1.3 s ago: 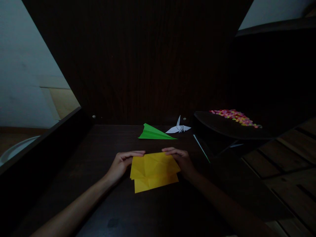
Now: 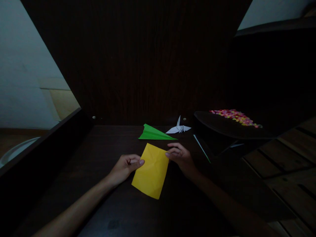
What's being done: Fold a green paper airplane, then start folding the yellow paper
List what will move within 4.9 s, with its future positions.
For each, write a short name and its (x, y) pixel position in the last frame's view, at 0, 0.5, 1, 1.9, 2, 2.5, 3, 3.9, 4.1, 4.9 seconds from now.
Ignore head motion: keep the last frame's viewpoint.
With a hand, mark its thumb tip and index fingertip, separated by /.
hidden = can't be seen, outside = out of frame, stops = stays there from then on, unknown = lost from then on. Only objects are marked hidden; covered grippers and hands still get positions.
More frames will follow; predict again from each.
yellow origami paper: (151, 171) (153, 176) (156, 182) (159, 188) (159, 189) (155, 191) (156, 185) (159, 177) stops
left hand: (146, 162)/(146, 165) (148, 170)/(146, 154) (148, 170)/(147, 163) (150, 170)/(149, 160) (150, 168)/(149, 159) (150, 168)/(150, 161) (146, 163)/(147, 155) (148, 180)/(152, 161) (147, 185)/(152, 160) (147, 203)/(155, 169)
right hand: (166, 154)/(168, 147) (165, 155)/(166, 153) (163, 157)/(164, 156) (161, 163)/(161, 159) (161, 163)/(160, 159) (158, 166)/(158, 158) (162, 160)/(163, 158) (165, 156)/(164, 157) stops

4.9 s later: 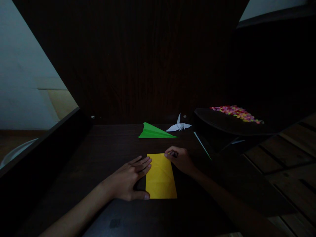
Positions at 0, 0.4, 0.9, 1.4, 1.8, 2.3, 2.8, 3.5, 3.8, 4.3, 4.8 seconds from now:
yellow origami paper: (160, 176) (161, 177) (160, 176) (161, 174) (162, 171) (165, 173) (163, 175) (154, 164) (154, 166) (154, 168) (153, 169)
left hand: (149, 202)/(156, 167) (150, 191)/(156, 174) (150, 177)/(157, 168) (150, 176)/(154, 159) (151, 176)/(154, 159) (148, 166)/(148, 149) (149, 172)/(151, 169) (138, 155)/(135, 142) (149, 170)/(156, 159) (150, 175)/(152, 157) (149, 174)/(151, 158)
right hand: (166, 154)/(165, 155) (166, 154)/(165, 155) (167, 152)/(165, 151) (167, 152)/(165, 150) (165, 156)/(166, 144) (165, 156)/(160, 152) (166, 156)/(159, 152) (166, 157)/(165, 152) (166, 158)/(164, 155) (164, 161)/(158, 155) (160, 170)/(153, 157)

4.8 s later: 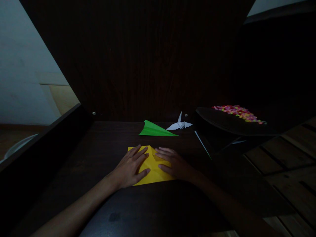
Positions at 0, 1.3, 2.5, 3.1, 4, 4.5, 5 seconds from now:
right hand: (160, 167)/(153, 154) (158, 169)/(152, 163) (169, 163)/(161, 158) (163, 162)/(156, 158) (167, 165)/(163, 160) (169, 161)/(169, 163) (163, 164)/(156, 158)

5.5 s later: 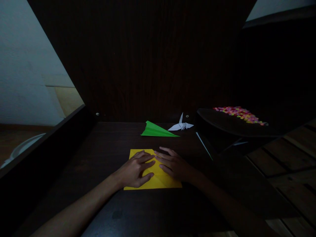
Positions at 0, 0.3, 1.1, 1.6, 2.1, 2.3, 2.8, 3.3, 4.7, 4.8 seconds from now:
left hand: (152, 176)/(157, 164) (150, 165)/(154, 155) (144, 159)/(143, 140) (148, 162)/(152, 155) (151, 171)/(156, 170) (151, 172)/(156, 169) (151, 172)/(156, 170) (151, 172)/(157, 161) (149, 177)/(154, 157) (148, 177)/(154, 157)

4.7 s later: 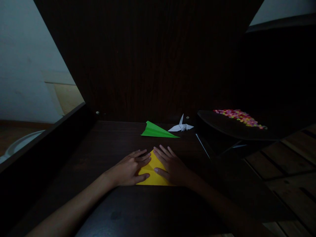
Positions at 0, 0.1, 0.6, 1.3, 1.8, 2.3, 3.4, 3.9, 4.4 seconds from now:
yellow origami paper: (153, 169) (153, 169) (158, 163) (158, 164) (157, 165) (158, 165) (159, 165) (157, 165) (155, 166)
left hand: (149, 177)/(154, 158) (148, 177)/(154, 158) (147, 175)/(153, 157) (148, 179)/(154, 159) (152, 178)/(155, 162) (151, 177)/(151, 162) (146, 168)/(149, 164) (147, 175)/(154, 170) (150, 171)/(156, 165)

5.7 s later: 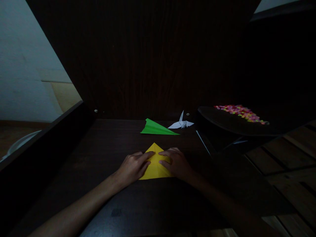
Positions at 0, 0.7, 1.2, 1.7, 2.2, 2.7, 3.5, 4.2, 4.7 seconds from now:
left hand: (148, 162)/(154, 153) (150, 168)/(157, 165) (146, 167)/(159, 164) (139, 167)/(157, 165) (135, 165)/(155, 166) (140, 166)/(149, 161) (134, 165)/(146, 160) (138, 162)/(145, 158) (146, 162)/(144, 158)
right hand: (161, 161)/(158, 155) (156, 164)/(157, 156) (157, 163)/(158, 151) (159, 164)/(161, 148) (163, 165)/(164, 147) (167, 164)/(167, 147) (178, 163)/(173, 148) (177, 161)/(166, 154) (168, 160)/(168, 160)

